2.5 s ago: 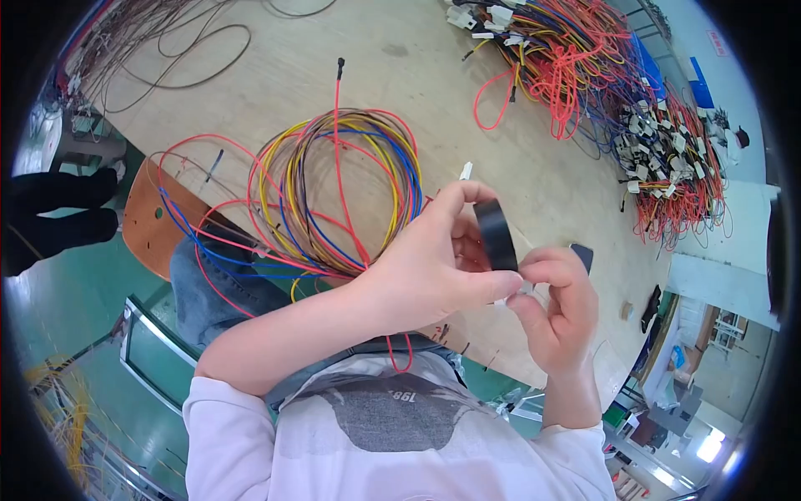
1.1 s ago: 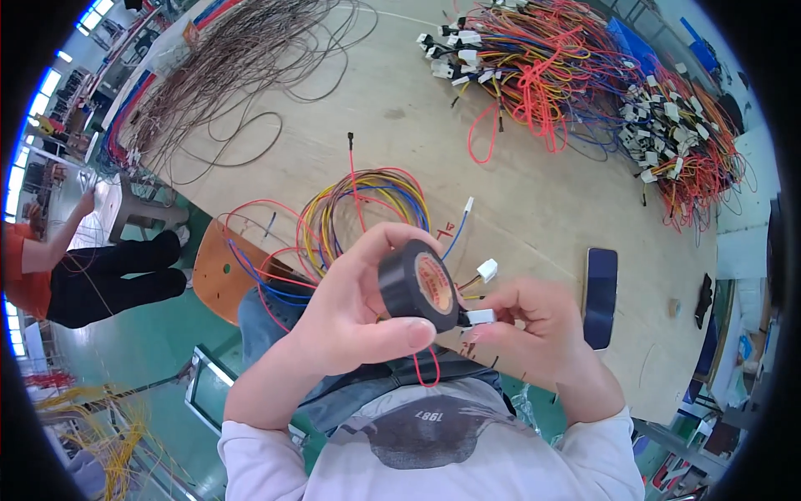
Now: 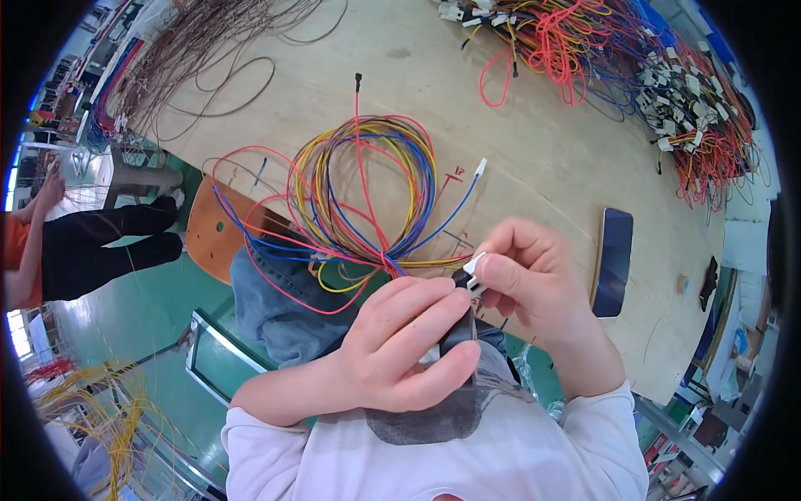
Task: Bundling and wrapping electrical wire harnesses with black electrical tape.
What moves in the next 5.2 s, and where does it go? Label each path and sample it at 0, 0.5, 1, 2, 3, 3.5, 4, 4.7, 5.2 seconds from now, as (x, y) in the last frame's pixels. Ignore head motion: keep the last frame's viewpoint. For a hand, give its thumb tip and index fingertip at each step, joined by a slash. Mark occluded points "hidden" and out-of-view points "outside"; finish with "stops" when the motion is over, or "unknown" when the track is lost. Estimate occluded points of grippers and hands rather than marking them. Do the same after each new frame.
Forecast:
black electrical tape roll: (458, 331) (451, 332) (484, 324) (501, 336) (462, 210) (469, 236) (461, 331) (450, 232) (456, 236)
coiled multicolored wire harness: (360, 213) (369, 216) (365, 219) (359, 225) (342, 220) (342, 219) (338, 218) (338, 205) (337, 207)
left hand: (464, 351)/(472, 344) (450, 343)/(468, 342) (481, 328)/(488, 313) (493, 333)/(496, 306) (483, 251)/(487, 221) (489, 306)/(476, 212) (483, 298)/(475, 290) (461, 278)/(464, 249) (453, 267)/(448, 185)
right hand: (479, 260)/(482, 267) (477, 248)/(484, 263) (476, 237)/(479, 255) (492, 235)/(493, 255) (478, 278)/(492, 253) (503, 257)/(508, 255) (487, 284)/(491, 266) (505, 239)/(511, 250) (481, 245)/(478, 238)

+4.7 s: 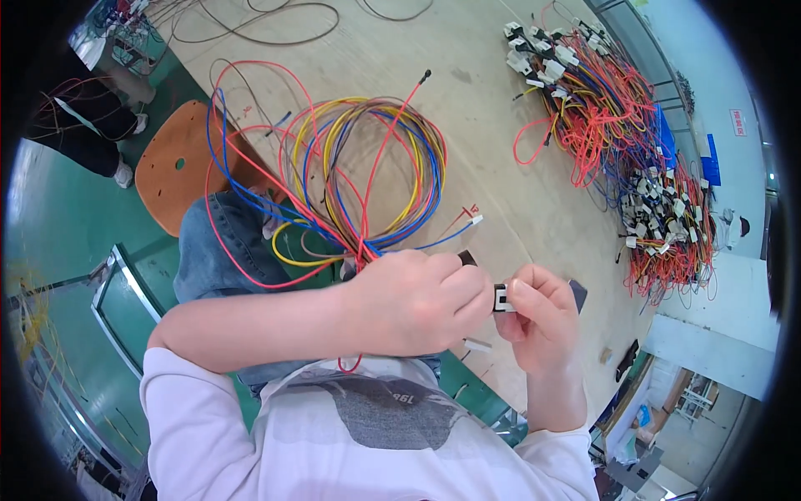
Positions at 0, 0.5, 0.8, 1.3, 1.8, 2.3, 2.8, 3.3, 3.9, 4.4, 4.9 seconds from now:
black electrical tape roll: (467, 263) (469, 268) (474, 235) (485, 309) (476, 274) (440, 236) (481, 261) (447, 244) (481, 238) (484, 252) (493, 364)
coiled multicolored wire harness: (360, 194) (356, 195) (361, 208) (362, 224) (360, 232) (363, 234) (363, 218) (381, 210) (399, 222) (377, 217) (393, 229)
left hand: (460, 307)/(479, 283) (450, 294)/(484, 222) (496, 284)/(489, 239) (479, 325)/(477, 289) (482, 323)/(493, 252) (480, 248)/(470, 255) (476, 301)/(472, 231) (487, 276)/(486, 234) (496, 292)/(501, 228) (492, 298)/(490, 212) (446, 425)/(510, 332)
right hand: (518, 286)/(517, 297) (493, 284)/(489, 277) (499, 299)/(498, 277) (526, 286)/(519, 278) (520, 288)/(517, 273) (498, 289)/(522, 280) (498, 285)/(513, 266) (527, 272)/(539, 256) (535, 285)/(547, 267) (534, 304)/(545, 288) (588, 292)/(598, 278)

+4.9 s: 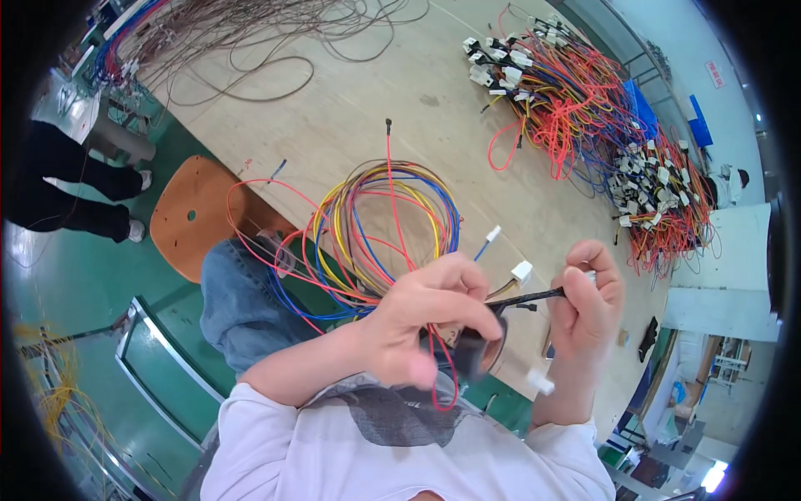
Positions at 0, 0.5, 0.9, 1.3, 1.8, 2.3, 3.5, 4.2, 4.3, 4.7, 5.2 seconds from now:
black electrical tape roll: (478, 347) (481, 288) (442, 245) (503, 261) (501, 274) (476, 336) (496, 251) (498, 295) (480, 265) (450, 289) (492, 267)
coiled multicolored wire harness: (378, 247) (367, 248) (369, 253) (370, 246) (375, 258) (373, 261) (374, 249) (373, 258) (368, 250) (374, 272) (365, 262)
left hand: (442, 403)/(493, 318) (490, 314)/(488, 271) (474, 257)/(476, 243) (493, 298)/(488, 224) (515, 332)/(522, 266) (497, 374)/(518, 312) (502, 292)/(480, 223) (499, 338)/(485, 276) (487, 304)/(463, 224) (495, 348)/(491, 279) (495, 307)/(487, 219)
right hand: (567, 273)/(575, 257) (490, 300)/(496, 285) (521, 284)/(526, 280) (535, 289)/(541, 287) (536, 294)/(532, 292) (586, 289)/(576, 291) (586, 297)/(571, 295) (597, 366)/(589, 339) (598, 377)/(589, 349) (644, 292)/(615, 301) (624, 343)/(595, 323)

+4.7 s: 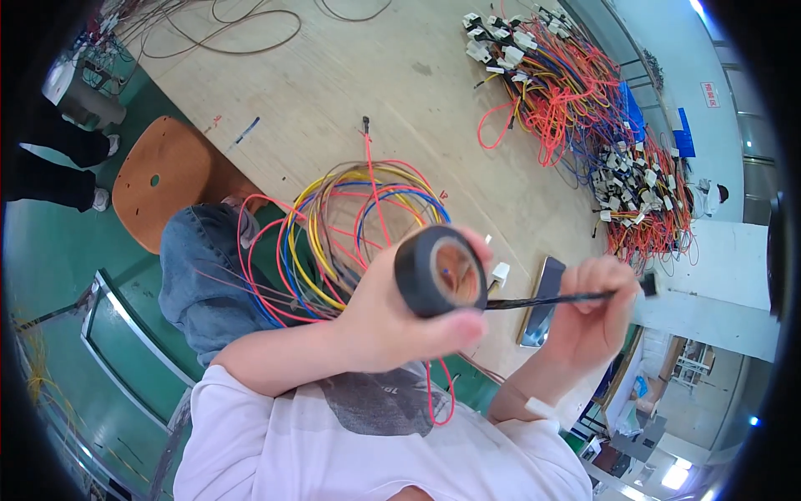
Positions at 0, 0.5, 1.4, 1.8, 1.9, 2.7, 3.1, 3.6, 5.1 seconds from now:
black electrical tape roll: (441, 272) (479, 249) (463, 243) (476, 345) (485, 283) (471, 241) (417, 236) (474, 266) (517, 207)
coiled multicolored wire harness: (353, 248) (342, 236) (344, 242) (345, 248) (339, 248) (342, 235) (359, 243) (353, 270) (313, 271)
left hand: (492, 342)/(485, 263) (479, 292)/(478, 197) (495, 288)/(481, 208) (456, 416)/(483, 322) (481, 329)/(475, 233) (473, 286)/(456, 201) (419, 247)/(441, 223) (444, 252)/(446, 250) (323, 136)/(332, 135)
right hand: (641, 292)/(609, 297) (629, 344)/(594, 320) (663, 322)/(628, 315) (694, 353)/(663, 340) (644, 443)/(633, 394) (693, 356)/(664, 348) (663, 257)/(651, 255) (478, 285)/(503, 232) (353, 219)/(356, 183)

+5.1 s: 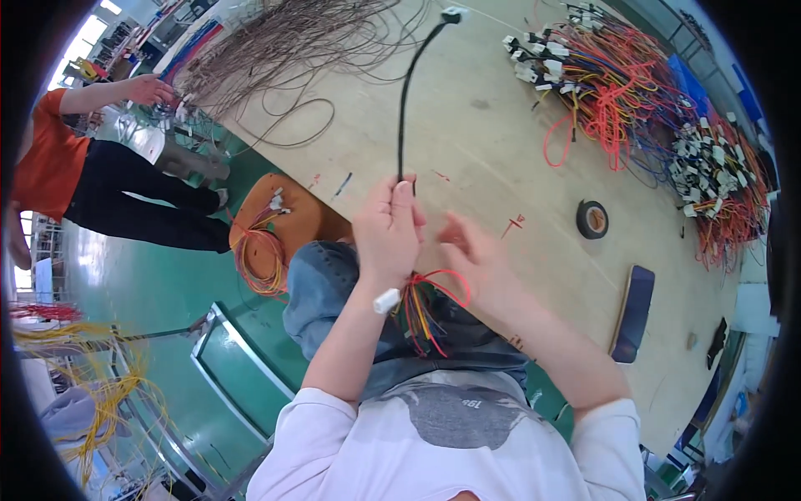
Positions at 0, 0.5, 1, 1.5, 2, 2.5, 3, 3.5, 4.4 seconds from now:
coiled multicolored wire harness: (411, 294) (470, 317) (475, 276) (466, 271) (454, 271) (458, 274) (466, 276) (467, 277) (452, 279)
left hand: (406, 184)/(415, 181) (474, 136)/(479, 125) (543, 286)/(551, 265) (509, 307)/(508, 278) (463, 247)/(506, 262) (493, 276)/(506, 269) (483, 291)/(488, 261) (483, 292)/(487, 266) (518, 300)/(508, 296)
right hand: (445, 249)/(445, 219) (516, 248)/(503, 257) (567, 238)/(569, 233) (521, 288)/(522, 282) (528, 314)/(527, 294) (523, 312)/(523, 294) (527, 299)/(522, 301) (524, 300)/(522, 302) (517, 296)/(519, 293)

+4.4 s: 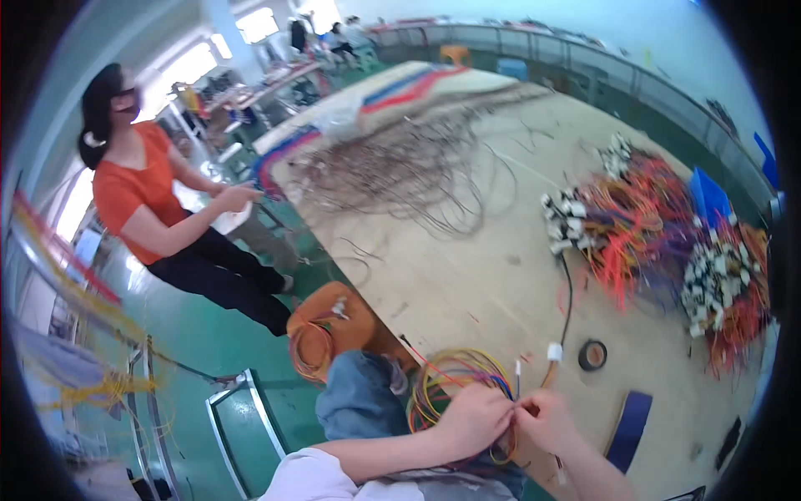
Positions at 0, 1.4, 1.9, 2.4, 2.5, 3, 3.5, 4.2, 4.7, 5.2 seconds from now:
black electrical tape roll: (592, 356) (503, 436) (502, 431) (496, 432) (493, 436) (493, 421) (499, 429) (518, 403) (521, 459) (531, 428)
coiled multicolored wire harness: (461, 395) (464, 393) (463, 392) (460, 391) (460, 391) (445, 395) (448, 412) (440, 406) (456, 421) (455, 373)
left hand: (512, 414)/(504, 411) (491, 418)/(493, 417) (489, 420)/(493, 416) (490, 415)/(494, 415) (494, 412)/(495, 414) (488, 400)/(492, 400) (503, 416)/(496, 406) (496, 434)/(494, 424) (518, 437)/(528, 450) (526, 407)/(532, 409)
right hand: (514, 413)/(517, 411) (503, 455)/(516, 447) (503, 448)/(512, 427) (492, 445)/(498, 414) (489, 446)/(497, 414) (492, 437)/(508, 401) (505, 419)/(513, 389) (532, 404)/(530, 376) (528, 454)/(528, 446) (526, 409)/(516, 408)

